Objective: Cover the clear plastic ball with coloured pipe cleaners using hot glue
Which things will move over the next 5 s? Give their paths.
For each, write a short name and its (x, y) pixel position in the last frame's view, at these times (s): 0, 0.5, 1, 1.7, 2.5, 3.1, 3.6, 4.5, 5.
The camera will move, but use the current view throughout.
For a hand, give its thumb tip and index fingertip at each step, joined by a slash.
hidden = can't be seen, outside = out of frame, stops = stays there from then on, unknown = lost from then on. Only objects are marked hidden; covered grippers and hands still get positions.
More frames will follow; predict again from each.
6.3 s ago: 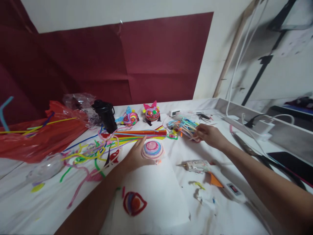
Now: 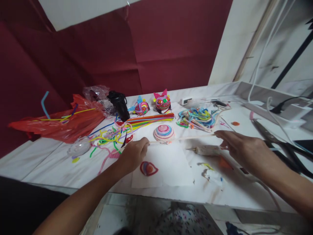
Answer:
plastic ball with striped pipe cleaner covering: (164, 133) (164, 133) (164, 133) (167, 132) (178, 138) (182, 140) (188, 149) (191, 152) (181, 137)
cream pipe cleaner: (182, 138) (189, 133) (183, 141) (160, 158) (165, 154) stops
left hand: (148, 145)/(149, 149) (158, 148)/(159, 154) (149, 149)/(148, 153) (173, 138)/(163, 123) (182, 149)/(175, 125) (187, 160)/(173, 127) (186, 131)/(180, 136) (189, 144)/(181, 146) (178, 131)/(173, 133)
right hand: (229, 143)/(215, 137) (221, 138)/(214, 136) (221, 144)/(216, 145) (187, 154)/(188, 157) (193, 138)/(188, 131) (196, 140)/(192, 132) (198, 135)/(190, 130) (197, 141)/(191, 131) (230, 132)/(225, 130)

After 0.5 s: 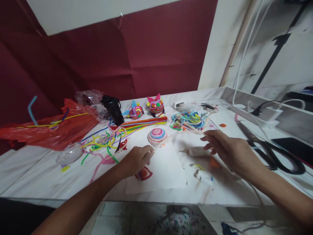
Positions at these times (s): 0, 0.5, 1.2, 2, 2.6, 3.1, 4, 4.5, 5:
plastic ball with striped pipe cleaner covering: (157, 136) (157, 136) (160, 135) (170, 141) (173, 143) (179, 152) (182, 154) (173, 140) (163, 138)
cream pipe cleaner: (180, 136) (175, 144) (154, 162) (159, 157) stops
left hand: (151, 152)/(152, 157) (142, 153)/(142, 157) (166, 141)/(156, 127) (175, 152)/(166, 128) (179, 163)/(165, 130) (177, 134)/(172, 139) (180, 147)/(173, 149) (170, 134)/(165, 136) (158, 131)/(158, 130)
right hand: (208, 140)/(203, 138) (210, 145)/(206, 146) (180, 157)/(181, 159) (183, 140)/(179, 134) (185, 142)/(183, 134) (187, 137)/(181, 133) (187, 143)/(182, 134) (216, 134)/(213, 132) (213, 162)/(215, 151)

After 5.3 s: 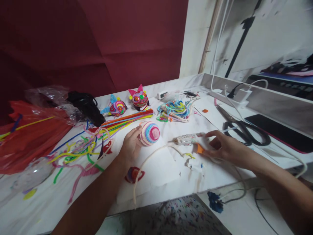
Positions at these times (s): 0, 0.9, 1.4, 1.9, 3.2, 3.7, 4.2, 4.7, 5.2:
plastic ball with striped pipe cleaner covering: (149, 134) (152, 132) (155, 138) (155, 137) (157, 137) stops
white hot glue gun: (195, 139) (196, 139) (197, 139) hidden (176, 158) (177, 160) (180, 155) stops
left hand: (144, 127)/(143, 127) (148, 132)/(145, 129) (154, 135)/(150, 132) (153, 136)/(152, 130) (155, 139)/(154, 131) (156, 140)/(154, 132) (157, 141)/(155, 132) stops

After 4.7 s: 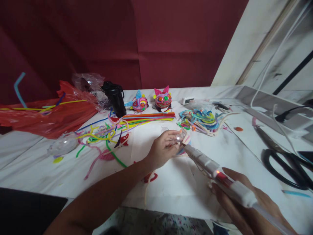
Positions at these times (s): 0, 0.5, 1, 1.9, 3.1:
white hot glue gun: (215, 172) (217, 171) (220, 168) (227, 166) (241, 162)
right hand: (218, 192)/(211, 175) (221, 194)/(214, 176) (219, 188)/(214, 172) (225, 188)/(219, 173) (235, 185)/(228, 171)

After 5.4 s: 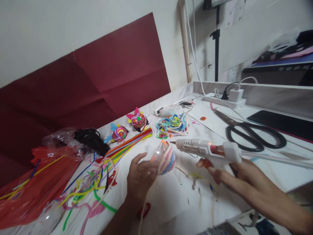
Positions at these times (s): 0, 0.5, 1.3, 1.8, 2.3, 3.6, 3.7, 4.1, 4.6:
plastic ball with striped pipe cleaner covering: (163, 158) (156, 152) (152, 154) (151, 154) (148, 153) (149, 154) (149, 154) (151, 156) (150, 158)
cream pipe cleaner: (148, 195) (148, 195) (148, 195) (157, 180) (156, 149) (185, 165) (186, 168) (183, 179) (213, 198)
white hot glue gun: (205, 149) (208, 146) (195, 152) stops
left hand: (156, 171)/(145, 156) (150, 163)/(140, 148) (149, 163)/(139, 149) (147, 162)/(139, 148) (148, 161)/(139, 150) (151, 163)/(141, 150) stops
right hand: (210, 165)/(219, 181) (205, 149)/(219, 162) (172, 191)/(167, 197) outside (154, 152)/(146, 154) (155, 157)/(151, 162) (155, 158)/(151, 163) (158, 157)/(149, 156) (151, 155)/(152, 159)

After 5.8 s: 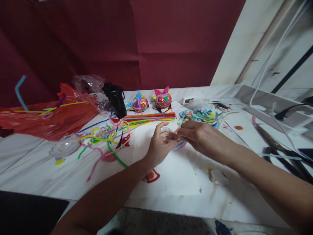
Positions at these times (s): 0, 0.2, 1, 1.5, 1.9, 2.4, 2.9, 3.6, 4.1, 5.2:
plastic ball with striped pipe cleaner covering: (179, 138) (179, 138) (180, 135) (181, 135) (183, 135) (187, 136) (191, 137) (191, 140) (186, 139) (183, 139)
cream pipe cleaner: (226, 119) (226, 118) (231, 158) (245, 166) (248, 162) (255, 162) (252, 155) (244, 152) (229, 151) (214, 151)
left hand: (181, 141)/(169, 125) (181, 141)/(169, 125) (177, 141)/(167, 123) (178, 139)/(165, 122) (179, 138)/(164, 120) (180, 138)/(165, 118) (183, 139)/(167, 116) (174, 139)/(164, 115) (170, 141)/(165, 120) (168, 136)/(164, 134)
right hand: (181, 134)/(179, 141) (182, 134)/(180, 141) (188, 127)/(185, 130) (187, 126)/(187, 128) (191, 124)/(191, 126) (195, 127)/(195, 123) (201, 128)/(201, 120) (209, 134)/(202, 131) (200, 132)/(199, 133) (195, 132)/(198, 136)

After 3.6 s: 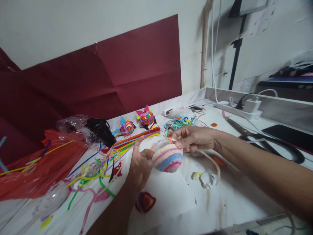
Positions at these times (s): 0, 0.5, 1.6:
cream pipe cleaner: (207, 155) (197, 158) (188, 161)
left hand: (152, 160)/(142, 138) (151, 162)/(146, 141) (149, 158)/(147, 155)
right hand: (176, 148)/(176, 144) (169, 148)/(174, 146) (168, 148)/(176, 149)

